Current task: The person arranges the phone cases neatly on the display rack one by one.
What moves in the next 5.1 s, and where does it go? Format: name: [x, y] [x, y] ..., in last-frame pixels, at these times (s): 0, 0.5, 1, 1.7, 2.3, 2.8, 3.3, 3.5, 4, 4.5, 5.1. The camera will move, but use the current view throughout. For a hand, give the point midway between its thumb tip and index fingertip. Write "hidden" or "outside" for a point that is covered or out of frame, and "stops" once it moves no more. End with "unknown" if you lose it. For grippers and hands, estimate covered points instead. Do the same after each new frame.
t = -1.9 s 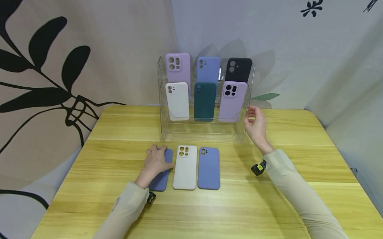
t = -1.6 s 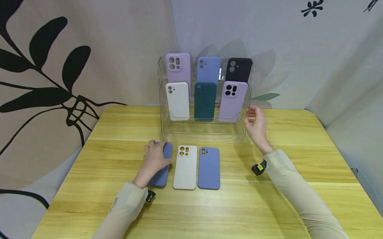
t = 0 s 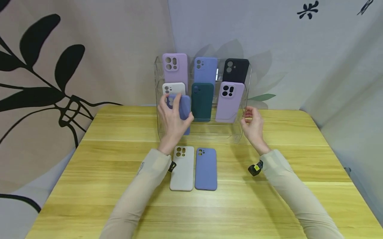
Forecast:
blue phone case: [179, 116] [178, 118] [178, 121] stops
left hand: [183, 103] [182, 108] [181, 112] [180, 113] [182, 126] [185, 143] [185, 150] stops

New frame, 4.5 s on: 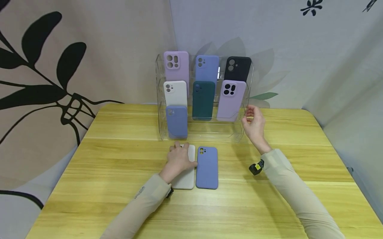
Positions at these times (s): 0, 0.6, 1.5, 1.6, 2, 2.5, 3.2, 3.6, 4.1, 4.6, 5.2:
cream white phone case: [184, 167] [182, 166] [199, 143] [202, 139] [209, 120] [209, 114] [207, 119] stops
left hand: [189, 153] [188, 151] [202, 129] [204, 124] [211, 108] [212, 103] [210, 110] [208, 110] [207, 112] [208, 131] [210, 146]

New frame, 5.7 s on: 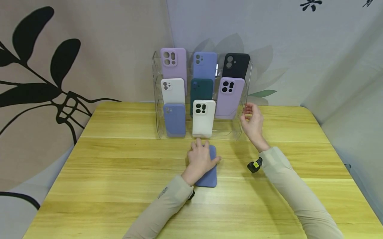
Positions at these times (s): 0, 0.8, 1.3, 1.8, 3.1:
blue phone case: [206, 166] [206, 166] [206, 163] [216, 147] [235, 112]
left hand: [210, 150] [211, 155] [213, 150] [222, 135] [238, 102]

